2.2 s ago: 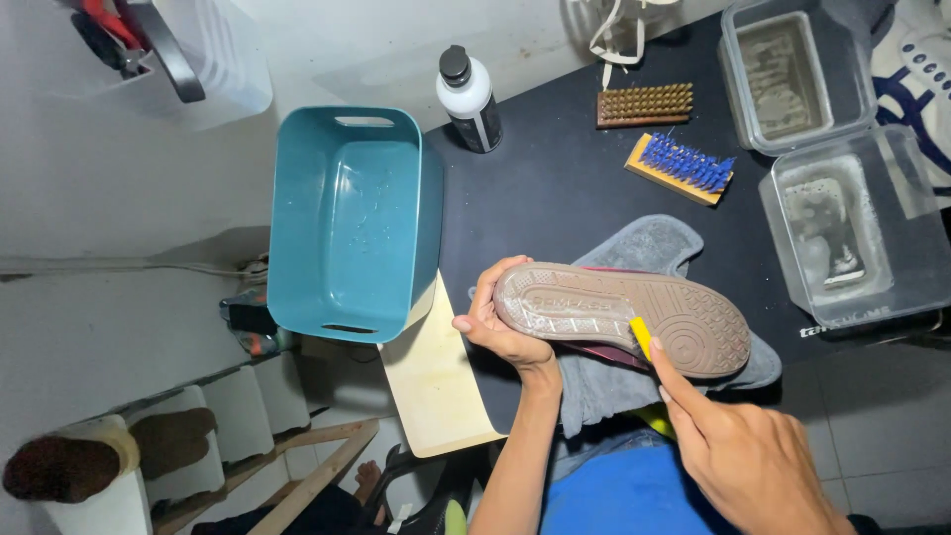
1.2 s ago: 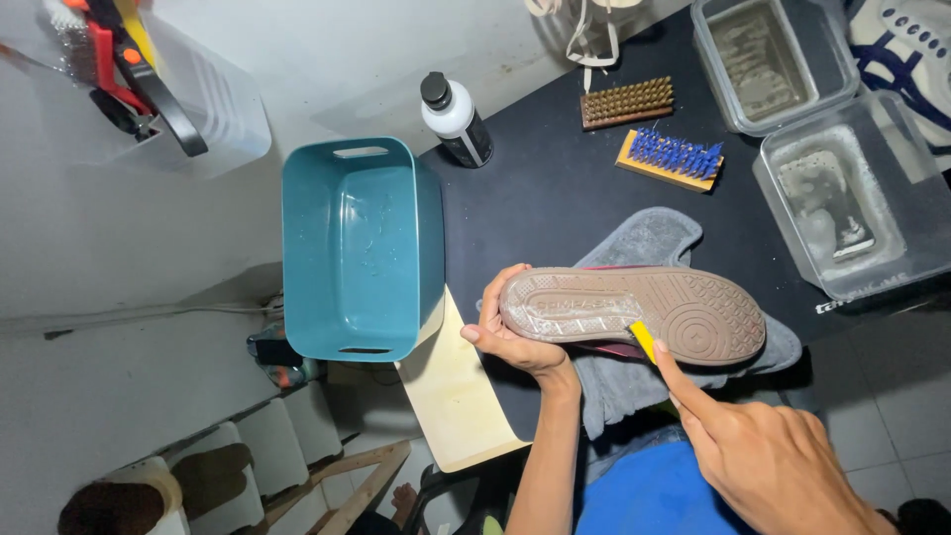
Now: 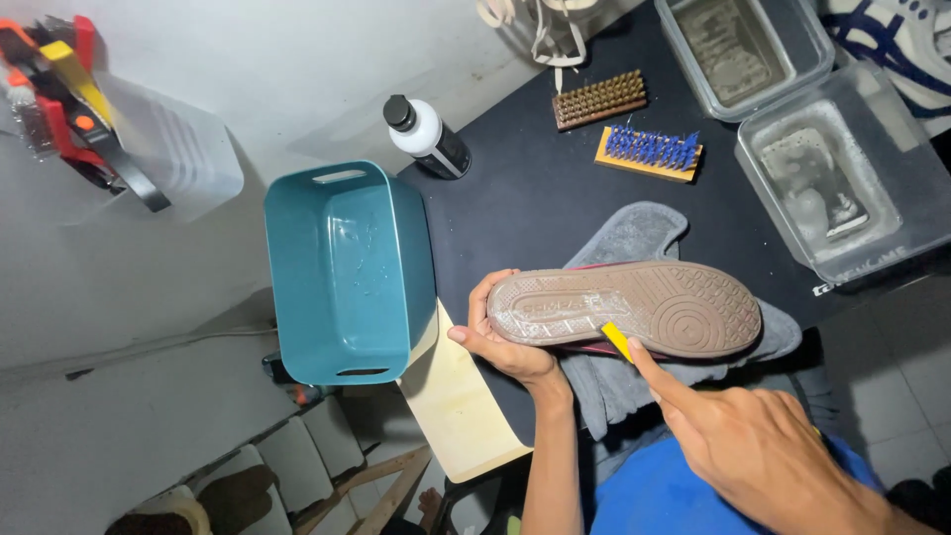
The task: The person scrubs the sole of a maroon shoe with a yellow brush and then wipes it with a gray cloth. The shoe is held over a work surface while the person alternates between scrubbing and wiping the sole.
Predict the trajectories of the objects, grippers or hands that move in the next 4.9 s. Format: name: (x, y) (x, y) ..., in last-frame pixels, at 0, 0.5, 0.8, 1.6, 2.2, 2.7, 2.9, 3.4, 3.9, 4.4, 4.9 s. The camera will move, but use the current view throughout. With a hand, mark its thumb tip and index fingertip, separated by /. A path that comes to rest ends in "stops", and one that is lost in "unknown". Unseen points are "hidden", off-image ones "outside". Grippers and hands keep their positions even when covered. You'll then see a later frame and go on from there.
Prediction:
yellow long-handled brush: (623, 345) (607, 340) (588, 330) (574, 334) (582, 334) (561, 315) (605, 344) (566, 321) (540, 337) (562, 338) (598, 343)
left hand: (450, 334)/(514, 282) (450, 335)/(512, 286) (452, 342)/(512, 287) stops
right hand: (678, 416)/(635, 344) (661, 411)/(614, 333) (634, 398)/(597, 327) (628, 399)/(580, 330) (639, 394)/(587, 329) (618, 379)/(572, 317) (664, 402)/(614, 336) (623, 385)/(573, 326) (595, 400)/(547, 336) (618, 407)/(567, 337) (657, 408)/(605, 341)

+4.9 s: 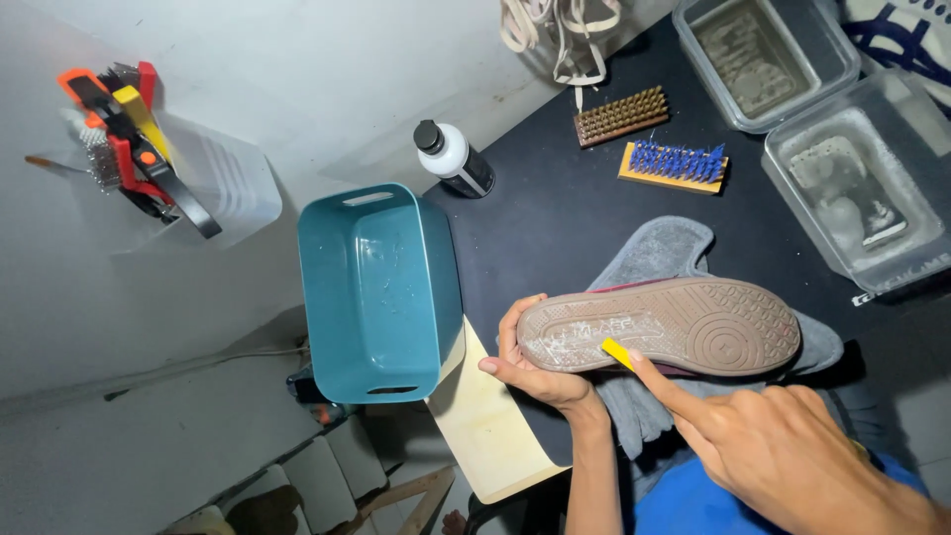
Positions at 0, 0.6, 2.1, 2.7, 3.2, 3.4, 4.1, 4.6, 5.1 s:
yellow long-handled brush: (624, 357) (607, 369) (551, 352) (574, 341) (576, 327) (632, 334) (688, 358) (670, 344) (634, 318)
right hand: (688, 423)/(631, 355) (669, 432)/(614, 361) (619, 419)/(561, 351) (635, 402)/(578, 341) (639, 389)/(586, 330) (693, 393)/(636, 336) (748, 417)/(690, 353) (739, 397)/(681, 344) (707, 354)/(643, 318)

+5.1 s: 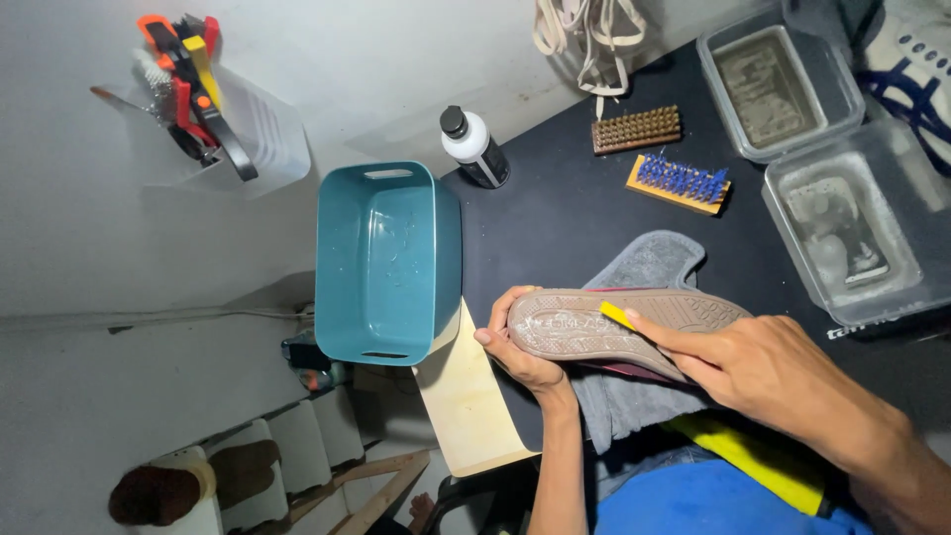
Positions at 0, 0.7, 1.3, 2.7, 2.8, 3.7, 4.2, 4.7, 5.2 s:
maroon shoe with brown sole: (627, 330) (609, 348) (593, 357) (581, 370) (584, 372) (588, 374) (585, 374) (605, 351) (593, 355)
yellow long-handled brush: (623, 318) (596, 329) (559, 315) (574, 298) (607, 304) (640, 319) (658, 315) (600, 287) (617, 316)
left hand: (476, 332)/(535, 293) (478, 325)/(542, 291) (469, 328)/(534, 290) (469, 325)/(531, 291) (468, 327)/(531, 293) (469, 326)/(535, 296) (464, 329)/(533, 296) (490, 268)/(543, 293) (485, 277)/(521, 314)
right hand: (686, 360)/(631, 319) (673, 360)/(612, 334) (630, 345)/(576, 322) (647, 324)/(591, 302) (679, 328)/(619, 305) (701, 352)/(644, 317) (735, 347)/(664, 314) (654, 321)/(614, 292) (659, 347)/(622, 310)

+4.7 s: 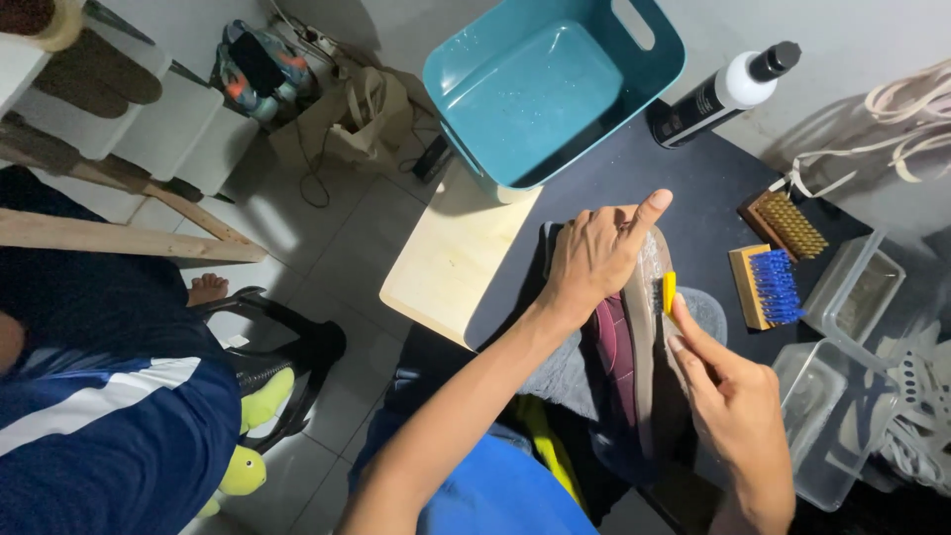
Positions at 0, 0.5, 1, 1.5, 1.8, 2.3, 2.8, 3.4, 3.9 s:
maroon shoe with brown sole: (639, 342) (644, 337) (647, 334) (646, 334) (658, 335) (640, 343) (625, 342) stops
yellow long-handled brush: (670, 299) (659, 325) (663, 408) (651, 416) (633, 318) (730, 366) (737, 373) (739, 375) (759, 375)
left hand: (657, 198)/(627, 257) (652, 200)/(608, 253) (650, 218)/(640, 239) (643, 211)/(647, 236) (617, 211)/(652, 244) (583, 208)/(645, 250) (571, 206)/(633, 251) stops
right hand: (679, 357)/(676, 312) (665, 376)/(666, 329) (673, 461)/(666, 411) (661, 474)/(659, 419) (642, 382)/(633, 330) (731, 388)/(745, 347) (732, 394)/(761, 357) (733, 401)/(760, 366) (735, 400)/(776, 372)

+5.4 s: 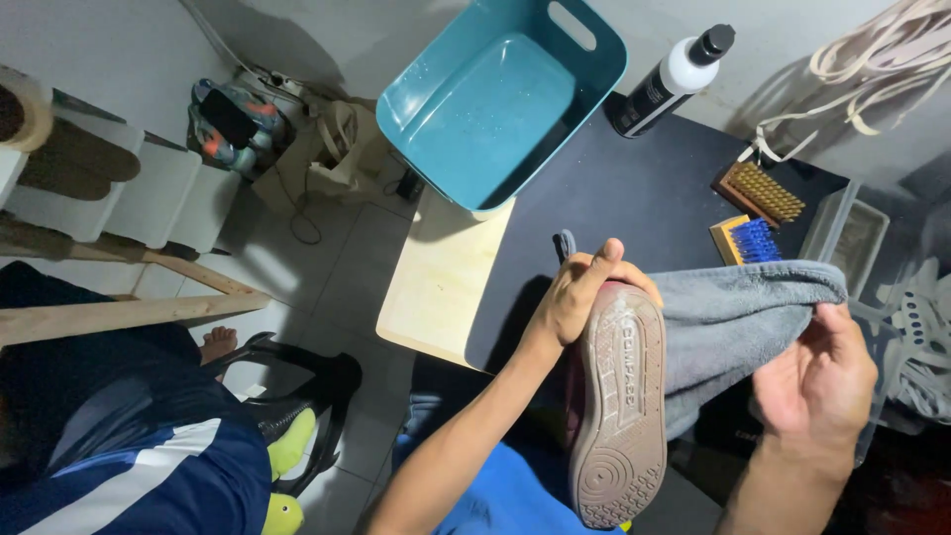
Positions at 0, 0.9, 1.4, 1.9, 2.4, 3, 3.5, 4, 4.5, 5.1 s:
maroon shoe with brown sole: (618, 401) (599, 391) (620, 380) (605, 377) (610, 374) (602, 376) (616, 378) (615, 381) (594, 387) (589, 377)
gray cloth: (721, 320) (644, 299) (714, 340) (648, 289) (644, 288) (632, 292) (680, 298) (681, 309) (640, 289) (652, 363)
left hand: (615, 241)/(655, 306) (624, 244)/(643, 281) (607, 238)/(650, 301) (611, 241)/(628, 299) (614, 241)/(607, 300) (614, 238)/(614, 303) (608, 241)/(641, 287) (608, 247)/(645, 301) (617, 243)/(594, 292) (617, 246)/(648, 302)
right hand: (818, 305)/(817, 282) (643, 370)/(621, 335) (796, 392)/(778, 344) (655, 329)/(651, 304) (657, 325)/(643, 306) (648, 333)/(628, 322) (712, 294)/(704, 294) (692, 331)/(686, 329) (635, 327)/(628, 319) (631, 419)/(610, 405)

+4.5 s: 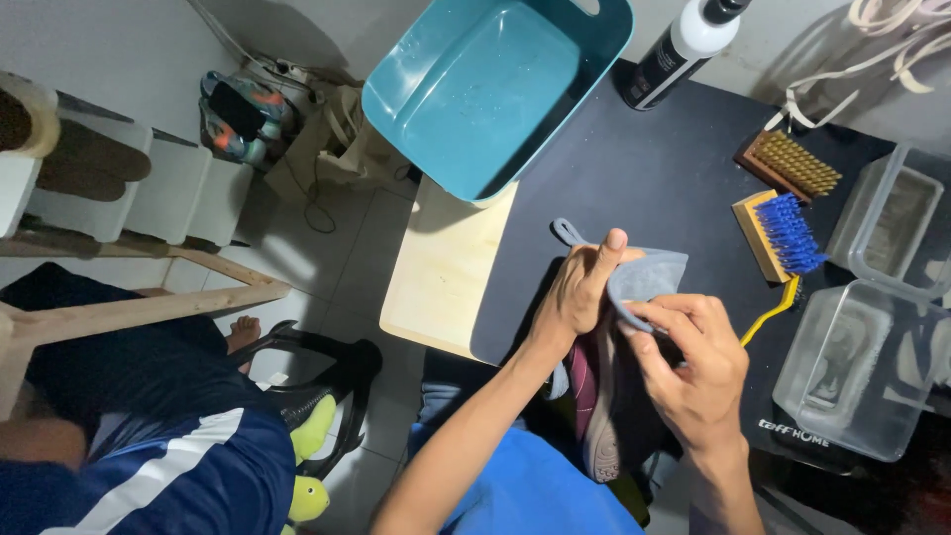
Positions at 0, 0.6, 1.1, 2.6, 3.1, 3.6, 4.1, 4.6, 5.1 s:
maroon shoe with brown sole: (599, 386) (595, 375) (621, 379) (606, 379) (613, 378) (628, 372) (644, 354) (648, 363) (631, 367)
gray cloth: (646, 282) (664, 357) (712, 367) (656, 317) (684, 370) (727, 338) (704, 284) (698, 287) (695, 293)
left hand: (621, 233)/(599, 284) (622, 236)/(659, 293) (613, 236)/(658, 299) (623, 239)/(655, 293) (621, 238)/(657, 298) (657, 220)/(677, 292) (694, 191)/(696, 266) (686, 198)/(691, 273) (682, 201)/(686, 271)
right hand: (644, 321)/(636, 313) (643, 415)/(620, 401) (755, 403)/(751, 396) (650, 363)/(633, 350) (656, 424)/(646, 417) (755, 377)/(756, 380) (687, 315)/(686, 300) (675, 324)/(670, 305) (681, 330)/(677, 301)

